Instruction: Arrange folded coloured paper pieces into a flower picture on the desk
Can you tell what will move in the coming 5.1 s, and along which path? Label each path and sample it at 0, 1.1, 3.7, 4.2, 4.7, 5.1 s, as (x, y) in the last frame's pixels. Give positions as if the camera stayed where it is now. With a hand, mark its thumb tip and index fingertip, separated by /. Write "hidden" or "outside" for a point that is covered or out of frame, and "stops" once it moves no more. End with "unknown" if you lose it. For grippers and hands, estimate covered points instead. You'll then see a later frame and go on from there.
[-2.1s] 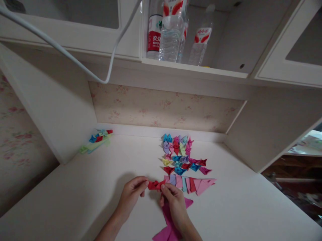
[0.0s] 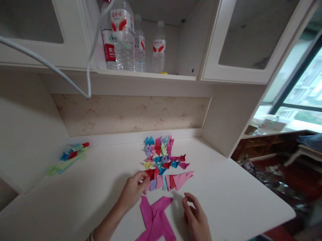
light green folded paper triangle: hidden hidden (71, 163) (86, 163) (90, 169) (120, 163)
light blue folded paper triangle: (61, 169) (61, 169) (61, 169) (70, 167) (82, 175) (86, 174)
left hand: (149, 177)/(149, 179) (163, 169)/(164, 171) (119, 185)/(117, 193) unknown
right hand: (183, 199)/(183, 194) (185, 204)/(183, 201) (64, 176)/(65, 176) (78, 174)/(77, 173) (90, 174)/(89, 175) (128, 158)/(128, 159)

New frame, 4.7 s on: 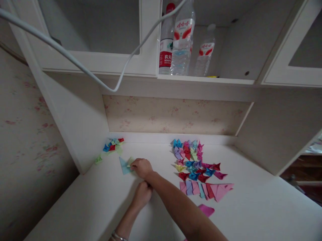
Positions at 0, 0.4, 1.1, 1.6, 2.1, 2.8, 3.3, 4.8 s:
light green folded paper triangle: (130, 163) (161, 162) (193, 180) (186, 192) (179, 187) (181, 183) (183, 182) (235, 191)
left hand: (154, 185)/(155, 188) (154, 176)/(155, 178) (180, 184)/(181, 192) (177, 184)/(178, 189) (170, 180)/(167, 175) (176, 183)/(175, 192) (176, 184)/(174, 195) (219, 184)/(221, 190)
right hand: (132, 167)/(131, 168) (169, 158)/(166, 159) (193, 184)/(190, 175) (184, 190)/(179, 185) (185, 190)/(183, 174) (188, 180)/(184, 190) (192, 177)/(188, 189) (274, 212)/(259, 210)

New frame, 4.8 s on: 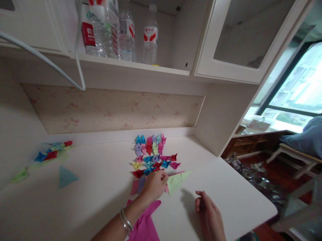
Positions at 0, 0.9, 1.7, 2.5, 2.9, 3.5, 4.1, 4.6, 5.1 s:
light blue folded paper triangle: (66, 177) (66, 177) (66, 177) (66, 177) (66, 177) (66, 177) (66, 177) (59, 179) (76, 178)
left hand: (165, 176)/(167, 182) (168, 175)/(168, 178) (168, 174)/(167, 177) (176, 177)/(172, 175) (176, 176)/(174, 177) (132, 173)/(133, 170) unknown
right hand: (203, 192)/(195, 192) (196, 194)/(190, 197) (194, 195)/(188, 199) (193, 196)/(188, 199) (191, 197)/(186, 199) (188, 197)/(184, 201) (83, 196)/(79, 201) (54, 193)/(61, 191) (85, 175)/(85, 179)

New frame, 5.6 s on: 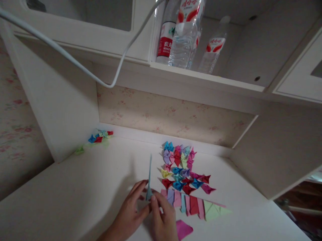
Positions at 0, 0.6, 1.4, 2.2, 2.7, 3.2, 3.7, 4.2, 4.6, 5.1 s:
light blue folded paper triangle: (149, 183) (139, 177) (151, 185) (153, 185) (156, 185) (156, 185) (187, 175) (221, 209) (220, 210) (219, 212)
left hand: (149, 202)/(148, 180) (138, 182)/(137, 194) (145, 188)/(140, 198) (144, 189)/(143, 196) (144, 191)/(145, 199) (144, 191)/(145, 199) (144, 188)/(148, 193) (145, 191)/(148, 198) (145, 191)/(148, 199) (146, 191)/(148, 200)
right hand: (153, 198)/(149, 195) (159, 191)/(157, 187) (163, 188)/(160, 196) (168, 185)/(165, 195) (173, 183)/(167, 193) unknown

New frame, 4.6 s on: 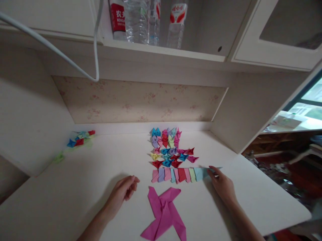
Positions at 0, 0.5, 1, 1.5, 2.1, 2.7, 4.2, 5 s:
small light green origami piece: (59, 158) (59, 158) (59, 158) (59, 158) (56, 159) (106, 161) (149, 175) (149, 176)
left hand: (135, 177)/(139, 183) (135, 177)/(140, 184) (133, 177)/(138, 186) (108, 169)/(111, 171) (57, 164)/(57, 163) (100, 166)/(97, 164) (144, 175)/(145, 176) (143, 176)/(145, 178)
right hand: (209, 171)/(209, 167) (212, 170)/(214, 167) (191, 184)/(189, 182) (183, 192)/(181, 190) (181, 188)/(178, 189) (173, 182)/(170, 184) (155, 176)/(154, 182) (157, 175)/(156, 182)

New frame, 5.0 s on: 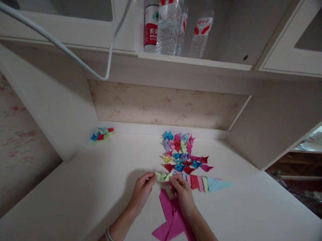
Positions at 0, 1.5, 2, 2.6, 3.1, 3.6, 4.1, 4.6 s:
small light green origami piece: (164, 177) (163, 176) (163, 176) (171, 182) (203, 175) (201, 172) stops
left hand: (158, 176)/(158, 178) (157, 175)/(158, 175) (157, 175)/(156, 169) (162, 181)/(164, 177) (199, 172)/(201, 174) (199, 168)/(199, 173) (186, 168)/(189, 170) (131, 170)/(130, 169)
right hand: (171, 177)/(169, 184) (171, 177)/(170, 183) (172, 177)/(170, 183) (178, 182)/(177, 188) (222, 201)/(216, 204) (215, 201)/(209, 203) (215, 202)/(209, 203) (208, 197)/(205, 198)

